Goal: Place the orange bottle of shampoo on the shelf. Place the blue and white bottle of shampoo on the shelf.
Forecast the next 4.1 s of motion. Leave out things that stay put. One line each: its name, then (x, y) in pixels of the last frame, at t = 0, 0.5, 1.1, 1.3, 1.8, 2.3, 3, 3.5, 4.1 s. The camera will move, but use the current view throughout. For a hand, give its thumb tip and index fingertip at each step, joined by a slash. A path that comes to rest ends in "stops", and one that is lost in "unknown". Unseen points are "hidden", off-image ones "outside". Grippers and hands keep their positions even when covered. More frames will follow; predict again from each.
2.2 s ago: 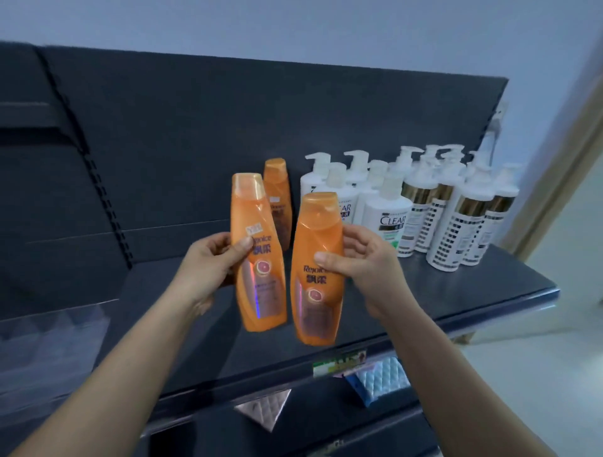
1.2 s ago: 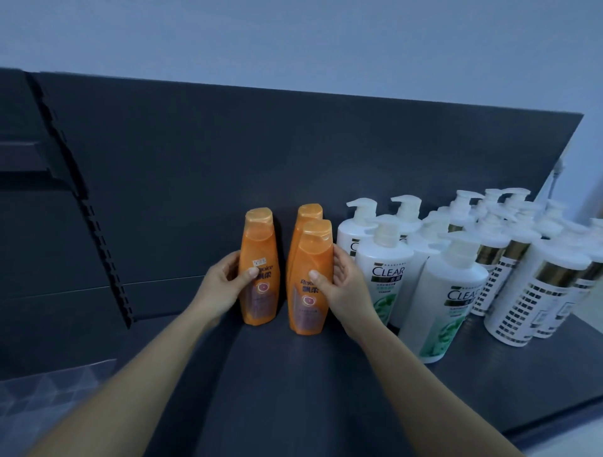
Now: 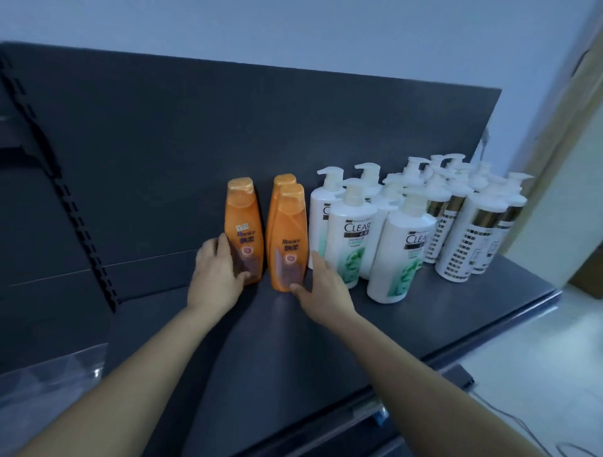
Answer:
left hand: (248, 274)/(227, 238) (333, 362)/(319, 307) outside outside unknown
right hand: (293, 283)/(310, 255) (398, 382)/(411, 342) outside outside unknown

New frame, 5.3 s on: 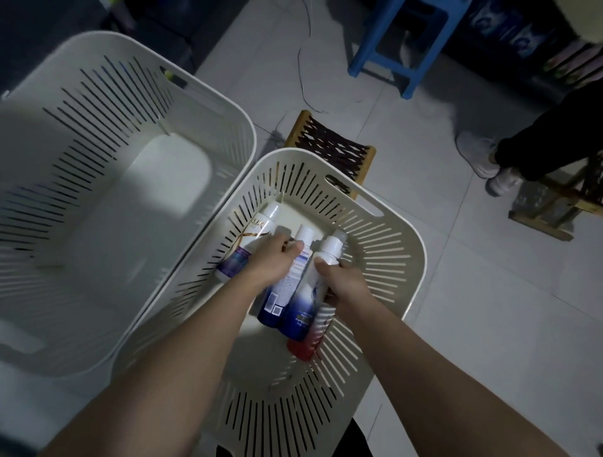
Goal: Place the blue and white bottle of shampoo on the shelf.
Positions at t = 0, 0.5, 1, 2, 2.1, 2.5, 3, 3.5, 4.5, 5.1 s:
blue and white Dove bottle: (286, 277) (231, 307) outside hidden hidden hidden hidden hidden hidden hidden
blue and white Dove bottle: (311, 289) (288, 298) outside hidden hidden hidden hidden hidden hidden hidden
left hand: (302, 239)/(298, 245) (242, 268)/(240, 258) outside unknown
right hand: (312, 260)/(316, 265) (276, 260)/(284, 247) outside/(132, 418) unknown

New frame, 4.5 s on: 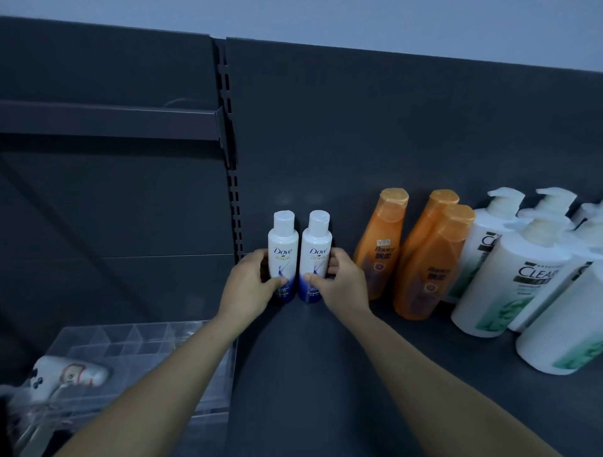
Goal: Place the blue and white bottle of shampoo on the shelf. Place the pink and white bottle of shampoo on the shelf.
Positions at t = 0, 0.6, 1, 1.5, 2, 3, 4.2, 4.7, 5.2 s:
blue and white Dove bottle: (283, 256) (283, 243) stops
left hand: (285, 280)/(277, 256) (281, 291)/(266, 232) (341, 352)/(341, 292) outside outside unknown
right hand: (306, 278)/(319, 259) (322, 289)/(339, 258) (410, 367)/(419, 330) outside unknown

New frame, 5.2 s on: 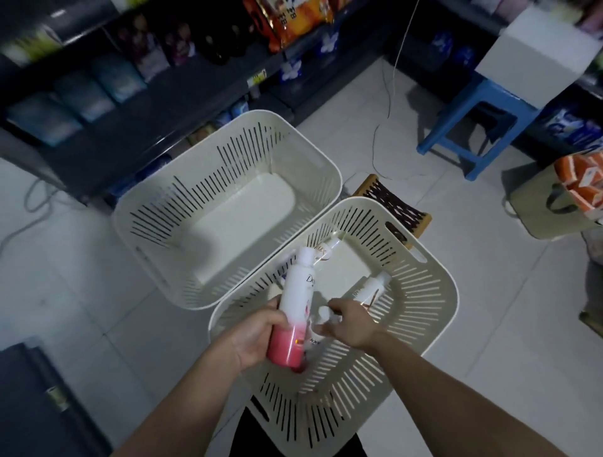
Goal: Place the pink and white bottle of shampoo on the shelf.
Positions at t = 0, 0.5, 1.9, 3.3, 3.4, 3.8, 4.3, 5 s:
pink and white Dove bottle: (293, 308) (231, 344) hidden hidden hidden hidden hidden hidden
pink and white Dove bottle: (314, 336) (291, 304) hidden hidden hidden hidden hidden hidden
left hand: (297, 337)/(311, 307) (251, 335)/(245, 311) unknown
right hand: (314, 328)/(324, 322) (298, 255)/(294, 258) unknown

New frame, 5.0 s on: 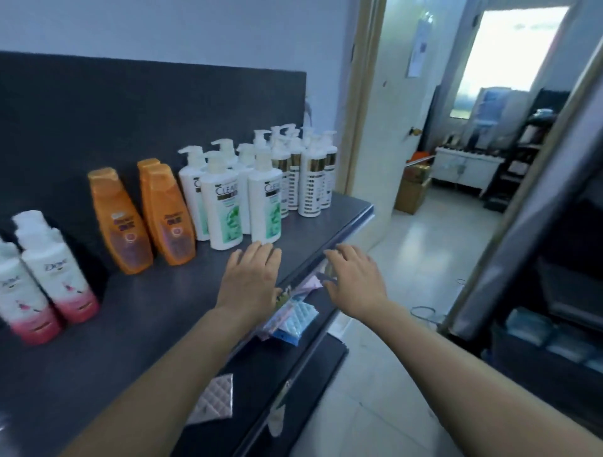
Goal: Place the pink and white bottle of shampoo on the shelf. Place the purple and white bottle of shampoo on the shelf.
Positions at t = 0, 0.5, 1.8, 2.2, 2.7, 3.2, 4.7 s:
purple and white Lux bottle: hidden hidden outside outside outside outside (477, 454)
left hand: (276, 295)/(272, 252) (527, 375)/(525, 328) outside outside outside outside (430, 450)/(420, 428)
right hand: (323, 280)/(325, 249) outside outside outside outside outside (464, 446)/(477, 415)

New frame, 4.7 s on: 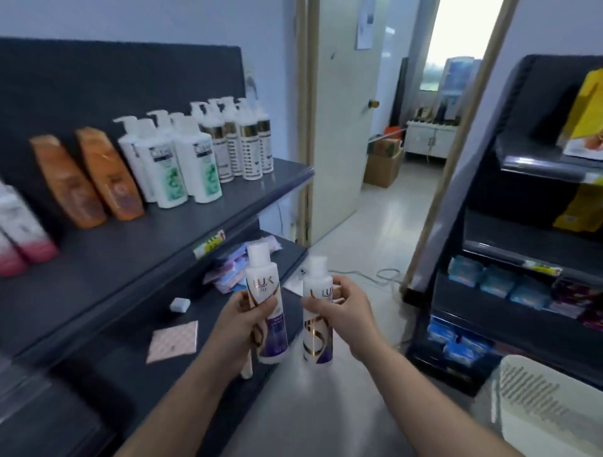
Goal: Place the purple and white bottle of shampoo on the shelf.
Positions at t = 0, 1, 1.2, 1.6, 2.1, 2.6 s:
purple and white Lux bottle: (267, 303) outside outside outside outside outside
purple and white Lux bottle: (318, 311) (63, 227) (52, 230) (37, 234) (29, 236) (28, 237)
left hand: (276, 304)/(274, 295) (4, 238)/outside (2, 245)/outside (3, 251)/outside (2, 255)/outside (4, 261)/outside
right hand: (302, 302)/(317, 285) (36, 224)/(45, 200) (25, 231)/(32, 206) (14, 237)/(19, 211) (7, 238)/(11, 210) (18, 250)/(26, 228)

